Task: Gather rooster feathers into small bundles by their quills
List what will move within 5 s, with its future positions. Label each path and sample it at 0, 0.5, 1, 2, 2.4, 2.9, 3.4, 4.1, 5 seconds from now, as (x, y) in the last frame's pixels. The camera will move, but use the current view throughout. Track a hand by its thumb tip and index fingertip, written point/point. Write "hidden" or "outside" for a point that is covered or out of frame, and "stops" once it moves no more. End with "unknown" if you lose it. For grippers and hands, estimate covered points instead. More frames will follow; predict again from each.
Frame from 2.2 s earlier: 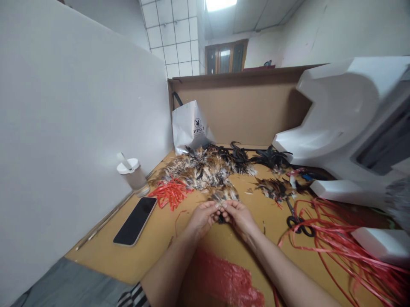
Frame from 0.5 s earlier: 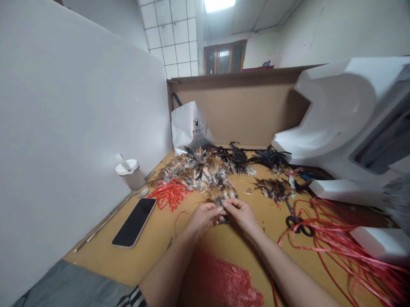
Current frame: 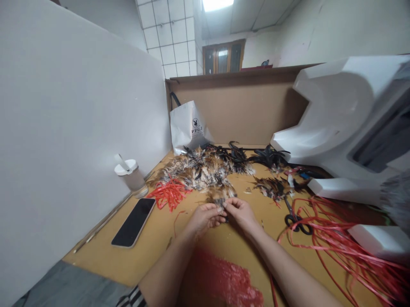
small bundle of brown and black feathers: (219, 200) (219, 201) (220, 200) (215, 197) (216, 197) (217, 196) (213, 195) (208, 191) (207, 190)
left hand: (222, 210)/(224, 212) (221, 209)/(224, 211) (221, 208)/(224, 210) (217, 205)/(217, 208) (218, 207)/(221, 207) (220, 206)/(224, 209) (216, 204)/(219, 203) (209, 198)/(210, 199) (206, 197)/(205, 196)
right hand: (224, 203)/(225, 207) (224, 203)/(226, 208) (226, 201)/(228, 206) (220, 208)/(221, 210) (220, 209)/(219, 213) (221, 207)/(221, 212) (219, 209)/(219, 212) (222, 211)/(223, 214) (225, 214)/(224, 218)

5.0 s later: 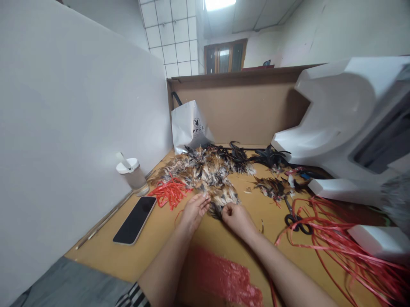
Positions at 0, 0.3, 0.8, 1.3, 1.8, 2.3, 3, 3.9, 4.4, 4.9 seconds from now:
small bundle of brown and black feathers: (208, 189) (210, 191) (214, 194) (218, 196) (219, 197) (220, 198) (220, 198) (212, 193) stops
dark rooster feather: (219, 212) (221, 207) (223, 206) (223, 203) hidden hidden hidden hidden hidden hidden
left hand: (207, 196)/(206, 195) (211, 197)/(212, 197) (214, 200)/(217, 201) (219, 204)/(221, 205) (219, 204)/(221, 207) (219, 206)/(223, 209) (223, 210)/(224, 215) (212, 199)/(212, 200) stops
right hand: (226, 212)/(224, 216) (225, 207)/(226, 209) (227, 206)/(228, 204) (225, 203)/(228, 205) (223, 203)/(228, 207) (225, 201)/(228, 206) (222, 204)/(226, 208) (230, 218)/(226, 218) (219, 212)/(219, 215) (221, 210)/(221, 211)

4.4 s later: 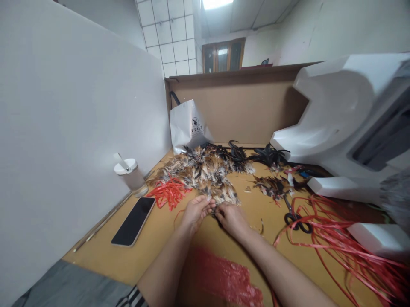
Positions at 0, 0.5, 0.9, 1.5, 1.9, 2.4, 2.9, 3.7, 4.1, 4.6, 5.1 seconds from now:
small bundle of brown and black feathers: (210, 192) (211, 192) (211, 192) (212, 193) (218, 195) (217, 196) (219, 197) (219, 197) (218, 196) (219, 197) (206, 189)
dark rooster feather: hidden (217, 211) (218, 205) (221, 204) (226, 199) hidden hidden hidden hidden hidden hidden
left hand: (211, 199)/(211, 200) (210, 199)/(211, 199) (211, 199)/(212, 199) (212, 199)/(212, 199) (216, 203)/(217, 201) (217, 203)/(216, 203) (219, 204)/(217, 206) (218, 204)/(219, 204) (220, 205)/(220, 207) (222, 207)/(222, 210) (207, 195)/(207, 196)
right hand: (218, 211)/(219, 215) (221, 209)/(220, 210) (223, 204)/(223, 208) (225, 201)/(225, 204) (230, 196)/(229, 198) (229, 196)/(227, 201) (223, 206)/(228, 212) (223, 201)/(224, 204) stops

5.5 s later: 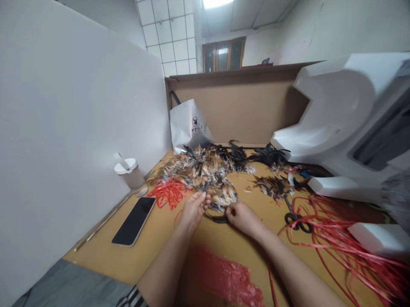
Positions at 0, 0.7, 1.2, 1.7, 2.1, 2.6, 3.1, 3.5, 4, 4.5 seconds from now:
small bundle of brown and black feathers: (205, 188) (207, 188) (212, 193) (218, 197) stops
dark rooster feather: hidden (220, 211) (226, 200) (226, 197) hidden hidden hidden hidden hidden hidden
left hand: (206, 195)/(205, 195) (208, 196)/(206, 195) (213, 199)/(213, 200) (219, 205)/(221, 208) (220, 206)/(220, 208) (221, 205)/(218, 206) stops
right hand: (231, 213)/(229, 218) (230, 215)/(228, 217) (228, 202)/(230, 206) (226, 203)/(229, 206) (225, 204)/(228, 207) (223, 205)/(225, 207) (223, 205)/(224, 205) (227, 206)/(224, 206) stops

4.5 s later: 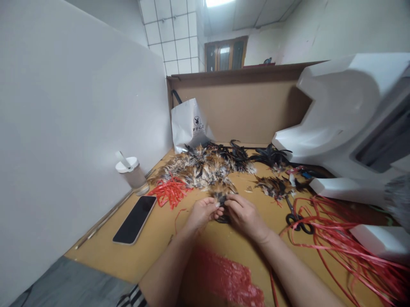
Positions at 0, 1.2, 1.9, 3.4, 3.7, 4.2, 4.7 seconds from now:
small bundle of brown and black feathers: (220, 196) (222, 197) (216, 193) (210, 190) (207, 188) (211, 191) (215, 196)
dark rooster feather: hidden hidden hidden (221, 218) (222, 196) (221, 202) (220, 206)
left hand: (220, 203)/(219, 204) (224, 208)/(225, 212) (217, 202)/(218, 203) (212, 200)/(210, 202) (211, 198)/(210, 200) (214, 202)/(217, 201) (218, 207)/(221, 207)
right hand: (230, 207)/(224, 204) (225, 203)/(226, 207) (222, 207)/(221, 207) (232, 216)/(232, 220) (233, 203)/(233, 206) (225, 201)/(223, 210) (225, 213)/(226, 216)

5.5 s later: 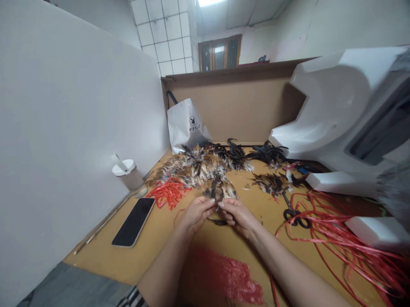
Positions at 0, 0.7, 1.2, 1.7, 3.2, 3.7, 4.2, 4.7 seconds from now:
dark rooster feather: (219, 223) (219, 223) (219, 223) (219, 223) (220, 190) hidden hidden hidden
left hand: (215, 202)/(216, 202) (218, 204)/(220, 208) (219, 205)/(220, 210) (212, 199)/(213, 204) (219, 202)/(219, 203) (219, 203)/(219, 204) (221, 204)/(221, 208) (216, 201)/(217, 204)
right hand: (220, 204)/(223, 208) (221, 200)/(223, 204) (221, 202)/(222, 205) (227, 211)/(226, 214) (224, 198)/(224, 201) (222, 200)/(222, 202) stops

